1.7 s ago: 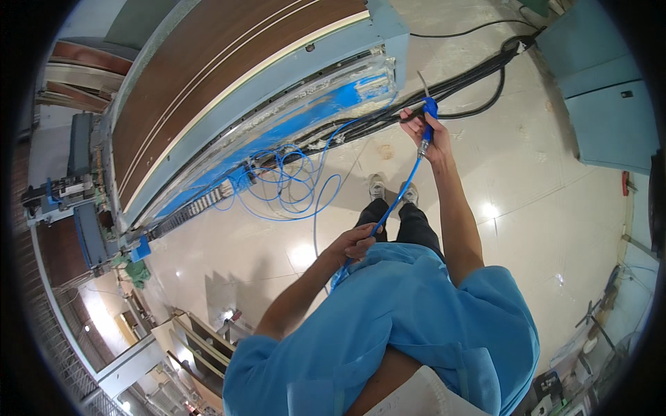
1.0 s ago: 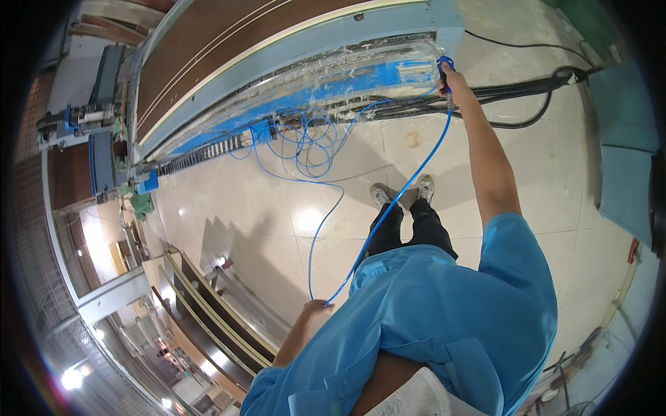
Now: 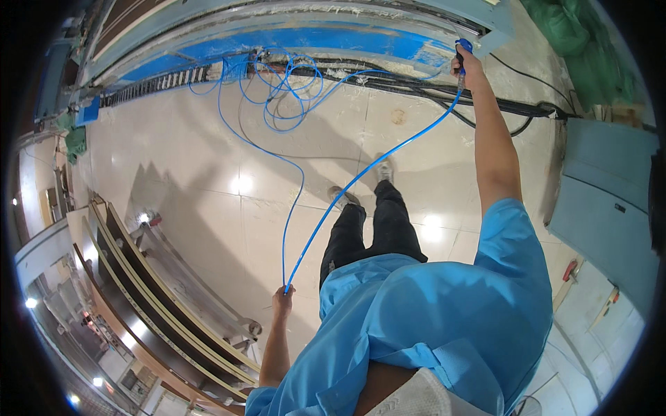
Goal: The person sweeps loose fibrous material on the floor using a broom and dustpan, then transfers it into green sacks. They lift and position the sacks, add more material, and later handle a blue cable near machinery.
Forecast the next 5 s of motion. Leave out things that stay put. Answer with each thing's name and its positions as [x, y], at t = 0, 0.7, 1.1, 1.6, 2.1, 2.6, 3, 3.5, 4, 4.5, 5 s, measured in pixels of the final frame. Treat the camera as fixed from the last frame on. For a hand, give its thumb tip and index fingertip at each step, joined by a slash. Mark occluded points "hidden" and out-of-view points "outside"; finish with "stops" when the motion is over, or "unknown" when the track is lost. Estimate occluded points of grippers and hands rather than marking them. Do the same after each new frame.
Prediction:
blue air blow gun: [463, 50] [418, 22] [415, 31] [349, 11] [271, 9] [227, 18] [254, 11] [334, 12] [211, 30] [172, 44] [143, 53]
blue air hose: [354, 181] [355, 169] [345, 157] [349, 172] [260, 191] [221, 171] [221, 162] [238, 176] [160, 188] [142, 176] [122, 171]
left hand: [291, 285]/[293, 290] [320, 283]/[323, 287] [317, 282]/[320, 285] [300, 309]/[297, 313] [237, 327]/[238, 330] [211, 300]/[220, 307] [201, 289]/[209, 297] [150, 271]/[153, 273] [101, 265]/[107, 263] stops
right hand: [458, 45]/[459, 55] [414, 23]/[420, 33] [410, 27]/[415, 38] [346, 5]/[349, 16] [266, 6]/[271, 13] [224, 18]/[229, 24] [247, 17]/[252, 21] [325, 12]/[324, 19] [205, 30]/[210, 36] [170, 44]/[173, 48] [141, 52]/[143, 57]

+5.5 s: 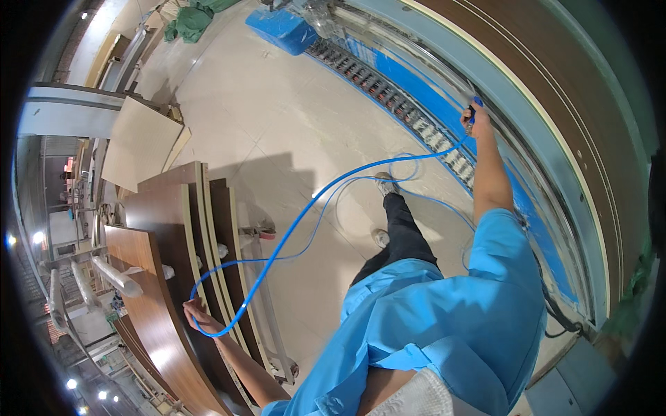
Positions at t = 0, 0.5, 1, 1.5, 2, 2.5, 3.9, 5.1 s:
blue air blow gun: [475, 106] [431, 62] [405, 41] [398, 44] [362, 9] [354, 5] [441, 81] outside
blue air hose: [310, 204] [293, 144] [288, 139] [293, 147] [308, 150] [305, 146] [302, 155] [301, 90]
left hand: [185, 305]/[196, 302] [216, 258]/[227, 263] [229, 251]/[238, 259] [243, 260]/[251, 266] [246, 244]/[254, 252] [243, 237]/[250, 245] [243, 240]/[249, 247] [223, 131]/[225, 139]
right hand: [470, 99]/[470, 107] [427, 58]/[427, 65] [402, 40]/[405, 49] [392, 43]/[392, 53] [357, 13]/[368, 18] [351, 10]/[362, 11] [437, 75]/[435, 86] outside

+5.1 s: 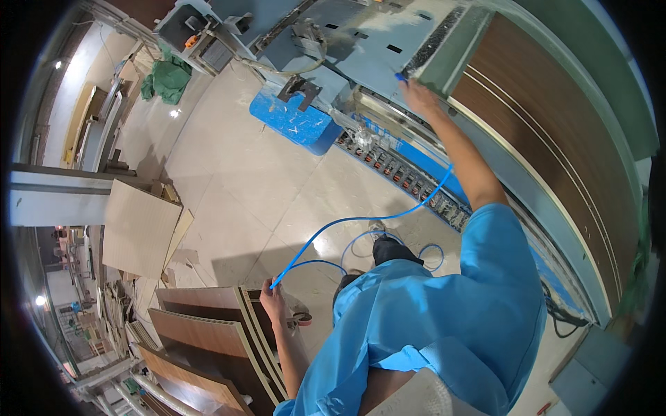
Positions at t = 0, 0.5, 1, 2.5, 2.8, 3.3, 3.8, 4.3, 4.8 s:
blue air blow gun: [403, 79] [375, 75] [286, 131] [255, 87] [256, 71] [266, 66] [273, 61] [294, 80] [321, 104]
blue air hose: [349, 219] [333, 217] [250, 229] [189, 82] [196, 67] [226, 31] [242, 28] [260, 29] [277, 33]
left hand: [275, 278]/[277, 282] [257, 273]/[260, 276] [176, 240]/[187, 239] [147, 83]/[152, 87] [171, 48]/[175, 54] [202, 27]/[204, 30] [218, 16]/[220, 16] [225, 20]/[225, 23] [233, 17]/[232, 21]
right hand: [402, 84]/[413, 81] [370, 80]/[381, 81] [285, 145]/[301, 133] [249, 91]/[255, 95] [250, 72]/[254, 80] [261, 63]/[263, 75] [271, 57]/[271, 68] [293, 76]/[289, 87] [317, 102]/[309, 107]

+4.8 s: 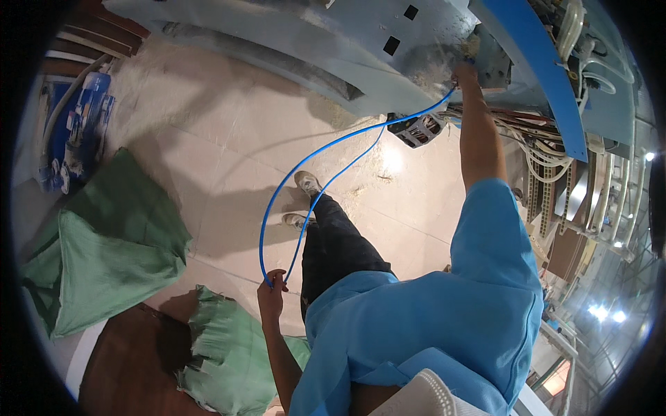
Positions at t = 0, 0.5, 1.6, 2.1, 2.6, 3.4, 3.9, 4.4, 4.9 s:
blue air blow gun: [465, 62] [471, 62] [465, 68] [468, 47] [463, 63] [423, 140] [438, 86] [435, 35] outside
blue air hose: [323, 149] [330, 130] [313, 148] [333, 112] [335, 135] [260, 200] [257, 156] [329, 127] [341, 91]
left hand: [279, 274]/[284, 274] [288, 258]/[293, 256] [277, 282]/[280, 279] [305, 249]/[308, 247] [304, 256]/[306, 255] [242, 302]/[245, 296] [233, 298]/[233, 293] [297, 247]/[296, 241] [310, 213]/[309, 206]
right hand: [451, 71]/[458, 78] [459, 64]/[460, 69] [452, 66]/[453, 72] [462, 46]/[462, 52] [453, 56]/[451, 64] [428, 140]/[418, 154] [446, 80]/[428, 79] [431, 21]/[429, 32] outside

